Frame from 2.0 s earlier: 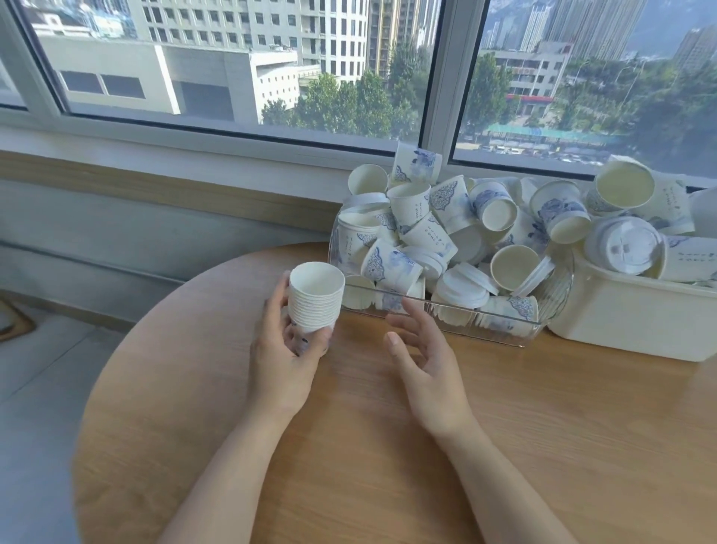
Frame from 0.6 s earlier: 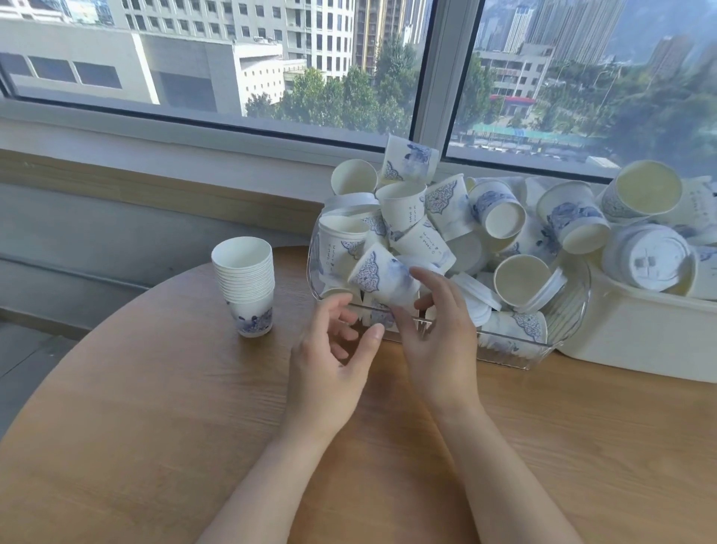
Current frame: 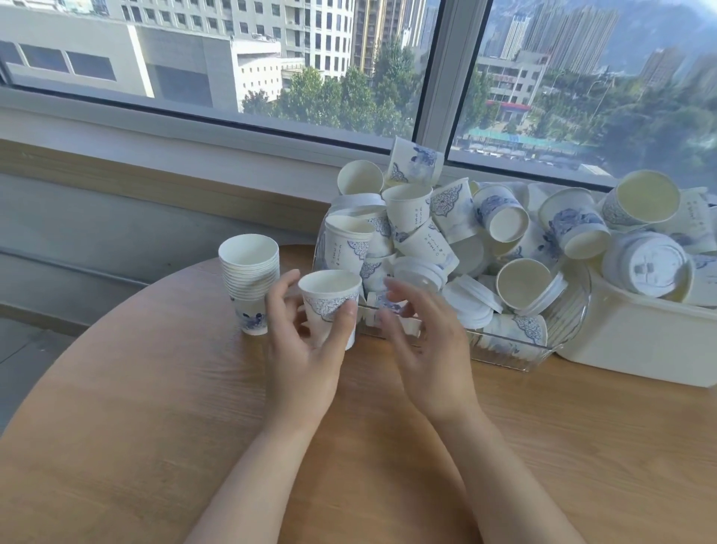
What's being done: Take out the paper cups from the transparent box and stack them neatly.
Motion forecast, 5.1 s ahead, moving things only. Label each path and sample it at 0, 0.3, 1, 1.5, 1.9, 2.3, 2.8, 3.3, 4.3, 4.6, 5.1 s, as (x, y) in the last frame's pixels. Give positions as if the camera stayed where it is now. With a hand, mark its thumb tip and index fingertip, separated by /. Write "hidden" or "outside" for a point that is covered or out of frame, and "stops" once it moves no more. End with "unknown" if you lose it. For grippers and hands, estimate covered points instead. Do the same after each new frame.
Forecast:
paper cup with blue lace pattern: (330, 306) (318, 309) (341, 319) (384, 345) (393, 349) (441, 349) (438, 351) (437, 351) (434, 358) (434, 350) (440, 353)
nested pair of blue-patterned paper cups: (348, 241) (348, 241) (387, 266) (403, 323) (409, 329) (450, 327) (447, 327) (448, 328) hidden hidden hidden
paper cup with blue flowers: (523, 285) (523, 285) (523, 285) (523, 285) (523, 285) (523, 285) (529, 282) (535, 285) (459, 331) (456, 326) (460, 325)
paper cup with blue flowers: (574, 223) (574, 223) (574, 223) (574, 223) (574, 223) (574, 223) (574, 223) (574, 223) (574, 223) (574, 223) (560, 271)
left hand: (350, 300)/(301, 271) (343, 303)/(300, 268) (370, 323)/(333, 277) (410, 361)/(388, 301) (421, 366)/(395, 300) (461, 364)/(432, 300) (458, 366)/(431, 302) (455, 369)/(429, 303) (456, 375)/(438, 310) (448, 367)/(428, 303) (453, 370)/(432, 303)
right hand: (381, 311)/(387, 284) (369, 246)/(367, 217) (426, 275)/(420, 276) (439, 337)/(424, 333) (437, 342)/(431, 315) (513, 335)/(508, 306) (520, 337)/(507, 307) (536, 330)/(540, 317) (481, 340)/(478, 315) (518, 306)/(541, 272) (572, 272)/(599, 238)

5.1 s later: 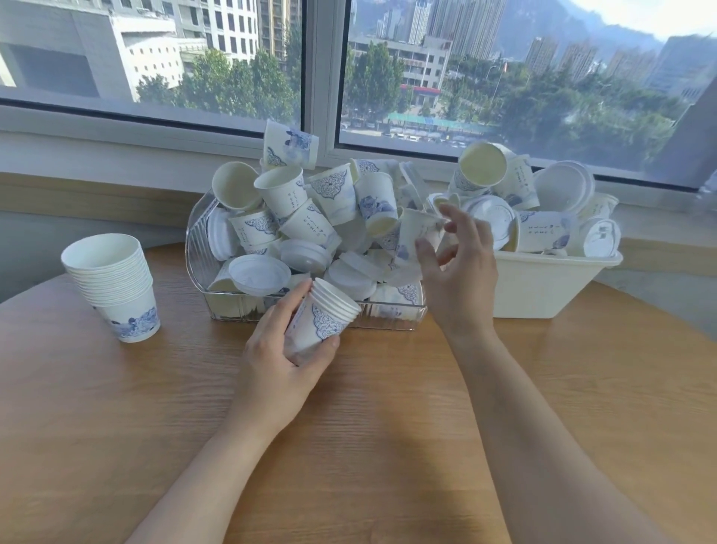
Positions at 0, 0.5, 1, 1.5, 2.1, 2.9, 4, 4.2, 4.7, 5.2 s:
paper cup with blue lace pattern: (315, 326) (312, 323) (311, 322) (308, 325) (301, 316) stops
paper cup with blue flowers: (419, 237) (399, 235) (334, 285) (327, 289) (316, 282) (316, 282) hidden hidden hidden hidden
paper cup with blue flowers: (376, 202) (376, 202) (376, 202) (376, 202) (372, 198) (376, 178) (322, 279) (320, 276) (322, 276) hidden
white paper cup with blue print: (364, 238) (364, 238) (364, 238) (364, 238) (364, 238) (364, 238) (364, 238) (364, 238) (373, 233) (303, 238)
left hand: (334, 340)/(308, 281) (333, 339)/(306, 281) (333, 338)/(304, 279) (329, 338)/(306, 279) (322, 331)/(290, 276) (324, 333)/(290, 274) (323, 335)/(290, 276) (319, 330)/(284, 274) stops
right hand: (425, 237)/(443, 204) (420, 242)/(420, 245) (360, 294)/(349, 294) (340, 293)/(332, 263) (366, 207)/(392, 171) (373, 188)/(413, 162) (340, 277)/(336, 256) (379, 263)/(370, 241) (392, 262)/(404, 233) (344, 255)/(350, 242)

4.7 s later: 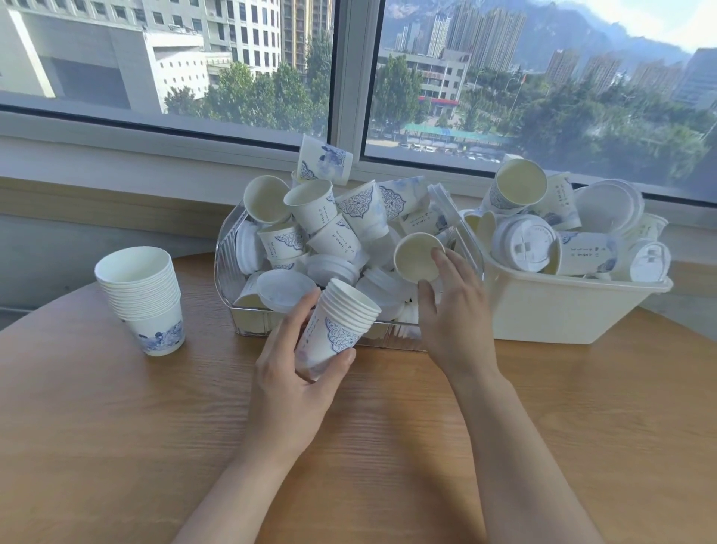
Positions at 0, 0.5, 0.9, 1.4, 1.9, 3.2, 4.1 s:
paper cup with blue lace pattern: (328, 339) (326, 340) (324, 339) (320, 336) (285, 321) (308, 331) (307, 326)
white paper cup with blue print: (419, 259) (367, 276) (347, 291) (316, 294) (230, 263) hidden hidden
white paper cup with blue print: (311, 204) (311, 204) (311, 204) (311, 204) (306, 204) (344, 275) (329, 270)
left hand: (349, 355)/(316, 294) (348, 356)/(313, 294) (344, 354)/(317, 292) (337, 353)/(311, 293) (309, 323)/(263, 279) (333, 343)/(298, 288) (329, 333)/(294, 283)
right hand: (423, 282)/(436, 251) (378, 276)/(383, 262) (355, 299)/(363, 264) (350, 288)/(347, 266) (317, 209)/(307, 183) (378, 275)/(365, 286) (347, 250)/(336, 237)

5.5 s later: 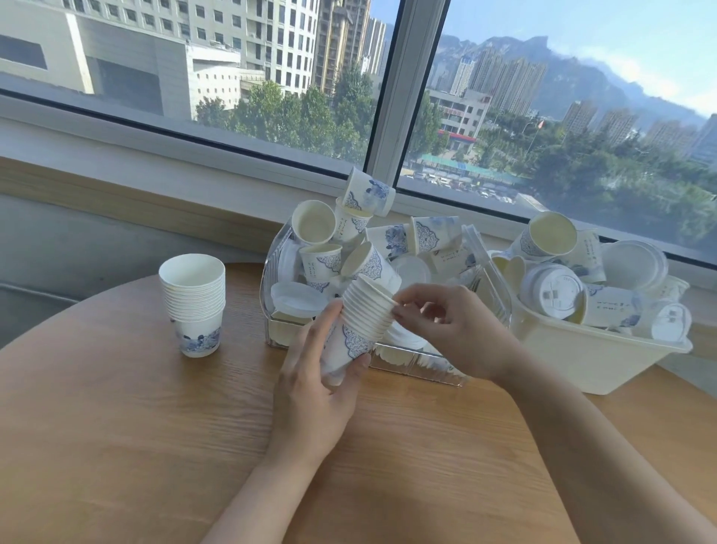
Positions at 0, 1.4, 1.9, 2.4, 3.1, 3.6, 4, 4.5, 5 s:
stack of blue-flowered paper cups: (195, 305) (195, 305) (195, 305) (195, 305) (203, 291) stops
paper cup with blue lace pattern: (347, 347) (328, 348) (298, 374) (145, 382) (151, 336) (155, 341) stops
paper cup with blue lace pattern: (372, 268) (365, 268) (321, 308) (144, 326) (148, 284) hidden hidden hidden hidden
paper cup with blue lace pattern: (322, 264) (322, 264) (322, 264) (322, 264) (322, 264) (322, 264) (322, 264) (324, 282) (322, 281)
left hand: (367, 355)/(336, 302) (355, 346)/(310, 299) (325, 376)/(275, 318) (172, 389)/(112, 339) (169, 345)/(110, 293) (247, 368)/(203, 313) (300, 333)/(271, 289) (305, 331)/(282, 292) (310, 334)/(287, 295)
right hand: (394, 308)/(390, 315) (390, 265)/(384, 278) (305, 340)/(313, 284) (199, 367)/(233, 302) (201, 343)/(234, 284) (267, 324)/(281, 278) (339, 276)/(336, 243) (346, 258)/(341, 261) (334, 280)/(331, 276)

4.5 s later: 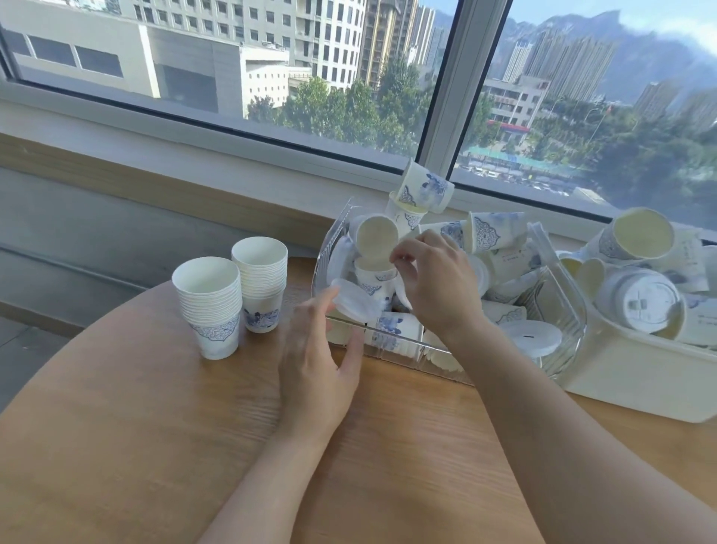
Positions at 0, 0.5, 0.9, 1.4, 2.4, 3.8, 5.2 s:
paper cup with blue lace pattern: (376, 279) (373, 279) (389, 262) (408, 268) (331, 310) (358, 327) (360, 338)
few nested blue-patterned paper cups: (374, 234) (374, 234) (374, 234) (374, 234) (373, 272) (373, 268) (382, 319)
left hand: (357, 330)/(335, 289) (362, 333)/(340, 292) (364, 333)/(340, 291) (389, 333)/(339, 291) (355, 314)/(310, 277) (381, 336)/(340, 286) (392, 347)/(352, 295)
right hand: (400, 256)/(395, 258) (386, 278)/(383, 274) (402, 268)/(400, 267) (444, 275)/(441, 275) (372, 250)/(376, 224) (397, 307)/(394, 281) (410, 310)/(400, 296)

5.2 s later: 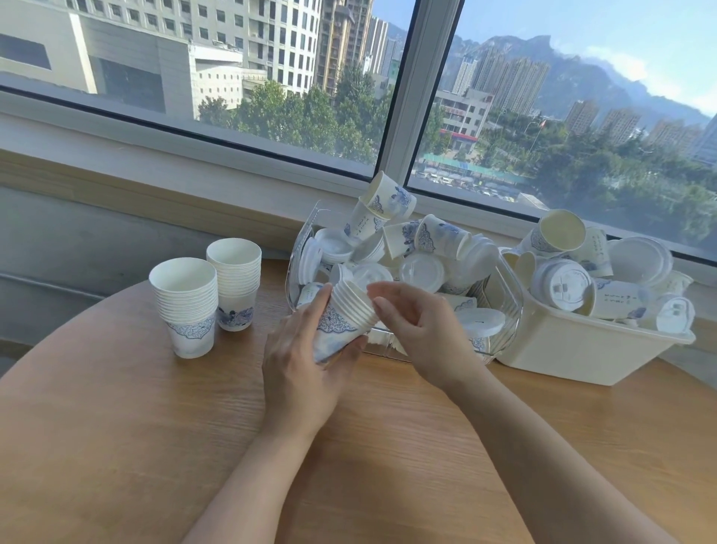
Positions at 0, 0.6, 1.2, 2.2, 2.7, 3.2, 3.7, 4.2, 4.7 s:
paper cup with blue lace pattern: (334, 326) (311, 320) (320, 324) (332, 331) (297, 330) (282, 333) (292, 333) (309, 337) (336, 340)
few nested blue-patterned paper cups: (355, 304) (328, 295) (338, 299) hidden hidden hidden hidden hidden hidden
paper cup with blue flowers: hidden (365, 324) (384, 277) (357, 302) (316, 298) (299, 300) (313, 299) hidden hidden
paper cup with blue lace pattern: hidden hidden hidden hidden (346, 286) (345, 291) (346, 268) (366, 273) (367, 301)
left hand: (362, 333)/(324, 289) (333, 325)/(297, 286) (342, 331)/(310, 287) (353, 339)/(325, 291) (317, 337)/(281, 292) (304, 337)/(265, 293) (312, 337)/(279, 294) (330, 348)/(301, 297) (361, 351)/(329, 300)
right hand: (377, 300)/(368, 288) (392, 315)/(379, 312) (410, 283)/(415, 274) (379, 294)/(361, 287) (354, 301)/(340, 290) (351, 311)/(326, 313) (371, 274)/(362, 260) (406, 267)/(391, 263) (383, 294)/(373, 286)

